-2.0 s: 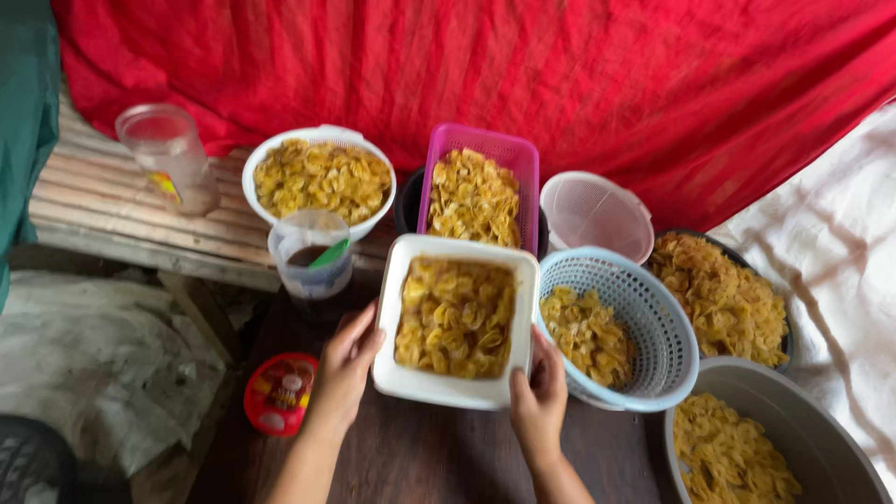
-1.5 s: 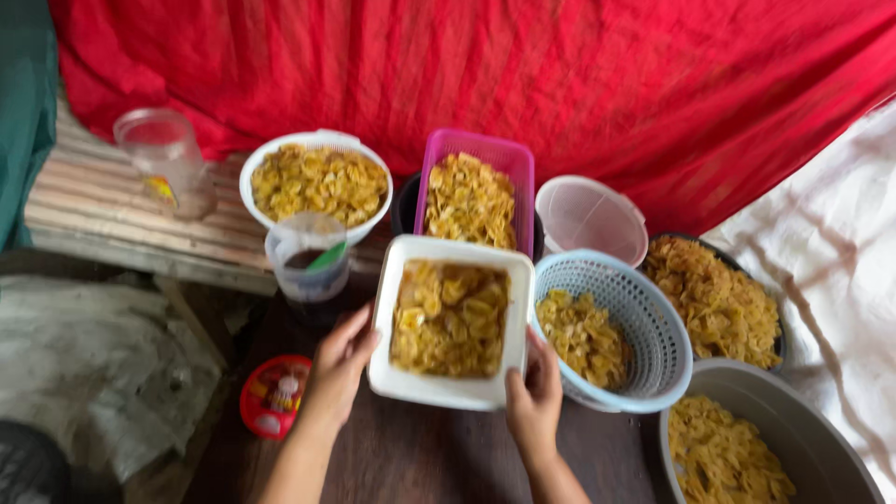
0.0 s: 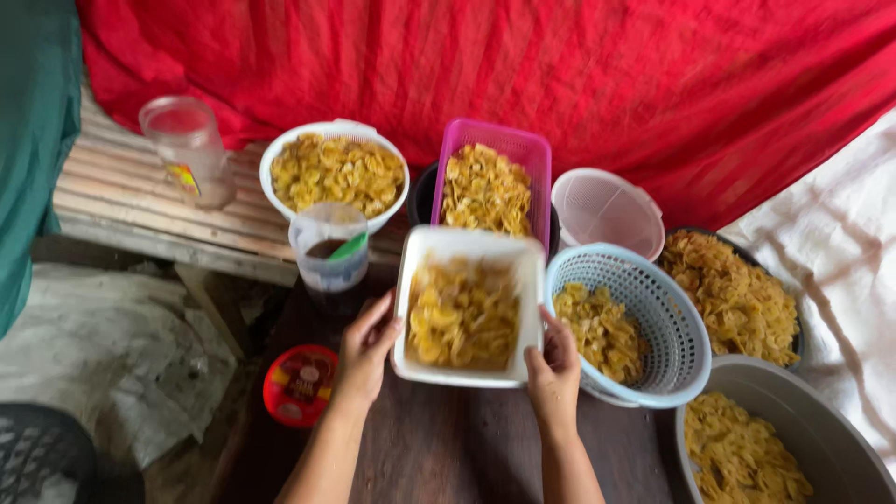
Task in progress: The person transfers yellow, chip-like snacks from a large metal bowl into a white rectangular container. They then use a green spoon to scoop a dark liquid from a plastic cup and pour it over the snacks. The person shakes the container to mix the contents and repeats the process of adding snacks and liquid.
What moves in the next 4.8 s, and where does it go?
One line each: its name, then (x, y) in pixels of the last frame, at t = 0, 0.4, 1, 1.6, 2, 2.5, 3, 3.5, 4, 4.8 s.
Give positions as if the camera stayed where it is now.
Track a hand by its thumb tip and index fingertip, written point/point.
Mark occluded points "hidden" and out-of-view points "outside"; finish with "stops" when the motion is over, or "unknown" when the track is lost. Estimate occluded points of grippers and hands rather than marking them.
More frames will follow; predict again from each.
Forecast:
white rectangular plastic container: (469, 307) (473, 314) (465, 324) (473, 322) (469, 315) (474, 310) stops

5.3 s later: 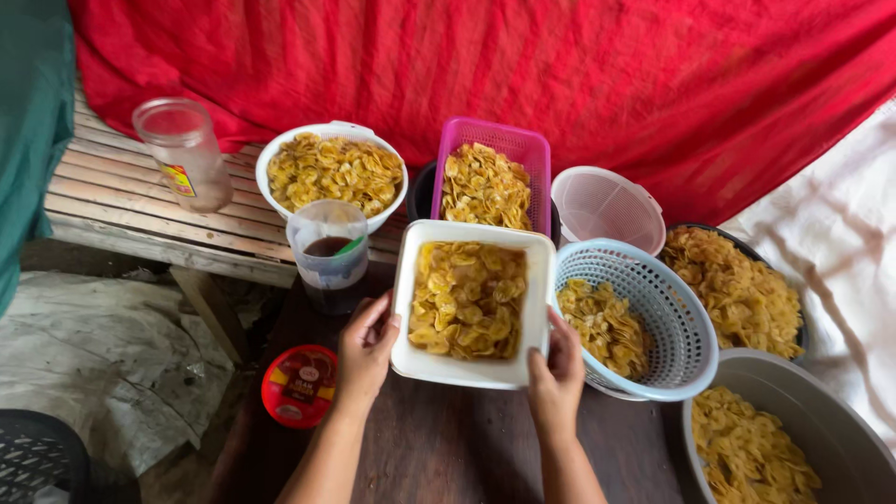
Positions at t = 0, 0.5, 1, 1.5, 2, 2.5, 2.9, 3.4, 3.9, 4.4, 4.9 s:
white rectangular plastic container: (472, 304) (549, 240) (683, 247) (700, 279) (708, 272) (716, 277) (733, 273) (583, 227) (429, 329) (445, 327) (457, 323)
left hand: (400, 322)/(398, 300) (468, 262)/(461, 232) (550, 302)/(550, 291) (547, 300)/(551, 283) (548, 300)/(553, 283) (551, 301)/(554, 282) (549, 295)/(552, 280) (509, 232)/(492, 196) (373, 323)/(366, 297) (392, 316)/(383, 296) (404, 315)/(395, 296)
right hand: (530, 356)/(545, 316) (614, 276)/(628, 227) (703, 294)/(687, 255) (719, 337)/(691, 309) (736, 330)/(707, 305) (746, 337)/(714, 310) (777, 336)/(778, 293) (637, 273)/(663, 223) (786, 380)/(803, 382) (676, 459)/(712, 446) (672, 452)/(700, 429)

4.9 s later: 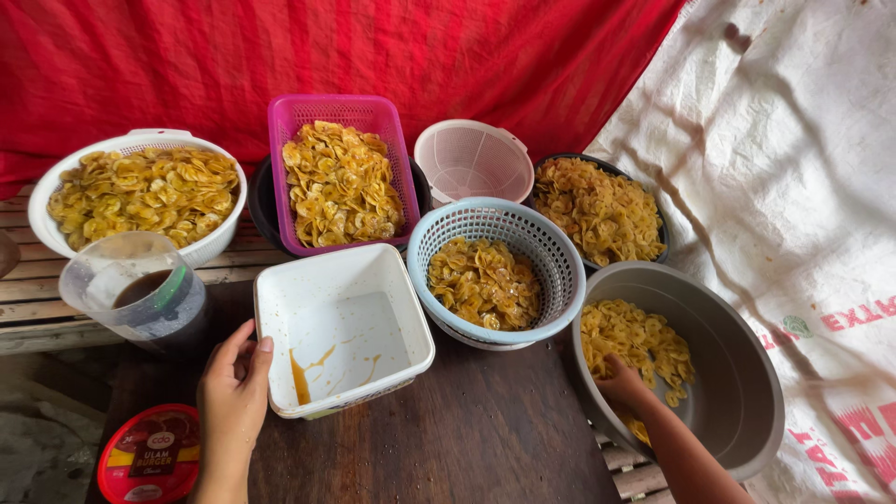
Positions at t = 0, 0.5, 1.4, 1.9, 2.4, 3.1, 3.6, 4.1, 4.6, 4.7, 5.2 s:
handful of yellow chips: (616, 381) (642, 378) (337, 343) (339, 355) (339, 355) (339, 355) (339, 355) (339, 355) (339, 355) (339, 355) hidden
handful of yellow chips: hidden hidden hidden hidden (611, 362) (610, 361) (608, 368) (630, 368) (631, 243) (555, 234) (337, 334)
left hand: (271, 343)/(257, 323) (278, 350)/(265, 326) (287, 347)/(267, 321) (278, 353)/(262, 324) (317, 333)/(295, 300) (490, 303)/(485, 292) (383, 304)/(369, 307) (269, 325)/(248, 308) (281, 318)/(269, 296) (282, 320)/(268, 295) (277, 332)/(267, 305)
right hand: (586, 383)/(606, 354) (630, 361)/(628, 356) (336, 336)/(324, 285) (653, 277)/(654, 279) (588, 346)/(621, 318) (588, 357)/(603, 322) (585, 363)/(600, 326) (615, 347)/(635, 329) (624, 244)/(619, 221) (544, 245)/(539, 213) (468, 281)/(459, 256)

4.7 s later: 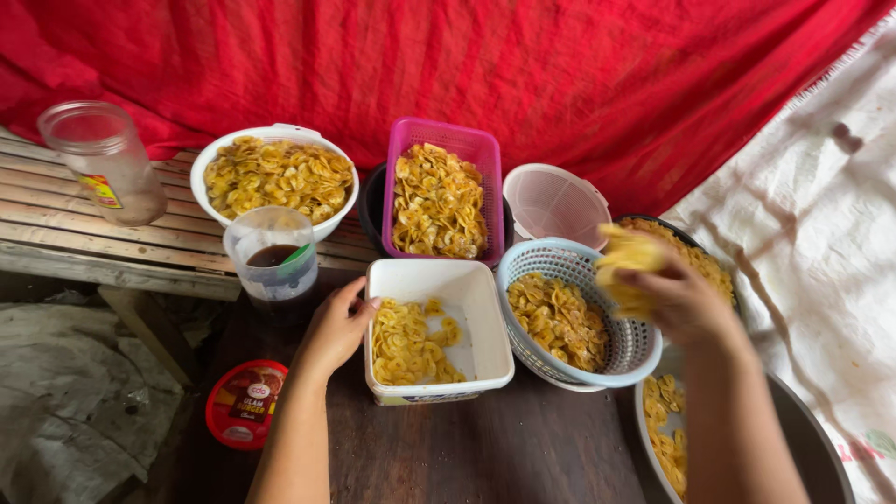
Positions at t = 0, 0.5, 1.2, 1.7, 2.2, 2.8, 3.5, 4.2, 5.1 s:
handful of yellow chips: (631, 270) (413, 324) (413, 324) (413, 324) (413, 324) (413, 324) (413, 324) hidden hidden
handful of yellow chips: hidden hidden (662, 434) (659, 433) (675, 455) (691, 423) (516, 276) (413, 330) (413, 330)
left hand: (380, 300)/(368, 277) (375, 309)/(365, 286) (377, 309)/(372, 289) (379, 309)/(374, 287) (380, 310)/(374, 287) (380, 303)/(372, 281) (379, 305)/(367, 274) (370, 309)/(357, 281) (255, 232)/(245, 231)
right hand: (629, 276)/(625, 247) (549, 297)/(543, 273) (641, 432)/(651, 406) (641, 416)/(642, 405) (641, 451)/(655, 428) (676, 412)/(670, 405) (505, 285)/(500, 261) (531, 274)/(533, 266) (421, 270)/(418, 256)

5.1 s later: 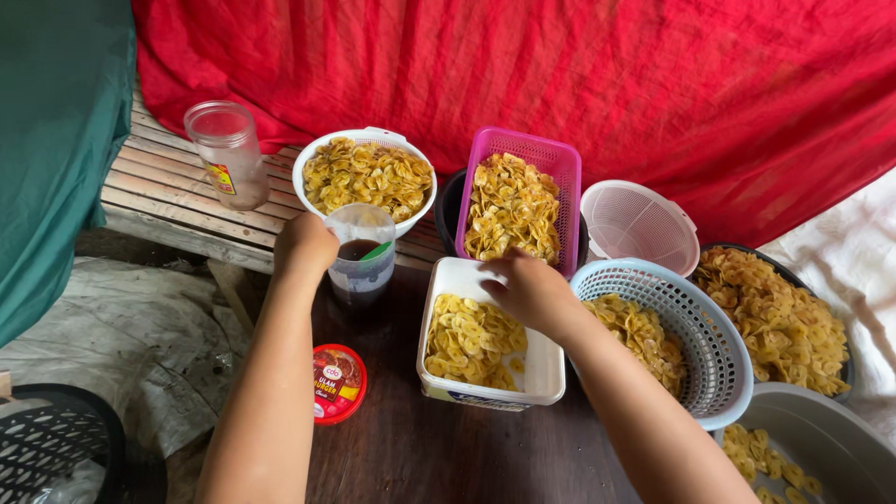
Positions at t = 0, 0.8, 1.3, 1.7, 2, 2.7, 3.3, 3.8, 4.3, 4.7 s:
green plastic measuring spoon: (374, 253) (413, 277) (418, 282) (433, 280) (462, 277) (526, 298) (408, 291) (432, 285) (506, 307) (523, 276)
translucent plastic cup of dark liquid: (358, 256) (399, 272) (402, 273) (404, 273) (403, 275) (403, 276) (401, 277) (401, 280) (401, 275) (396, 274)
left hand: (333, 229)/(325, 227) (376, 265)/(376, 269) (381, 270)/(378, 275) (379, 268)/(377, 274) (379, 267)/(377, 274) (378, 267)/(376, 274) (384, 270)/(378, 276) (377, 266)/(371, 277) (378, 262)/(371, 274) (375, 260)/(369, 270)
right hand: (483, 284)/(482, 269) (440, 262)/(442, 255) (432, 271)/(428, 270) (480, 281)/(471, 282) (521, 284)/(510, 284) (575, 328)/(566, 308) (424, 286)/(414, 279) (484, 282)/(474, 282) (559, 313)/(551, 301) (579, 295)/(575, 284)

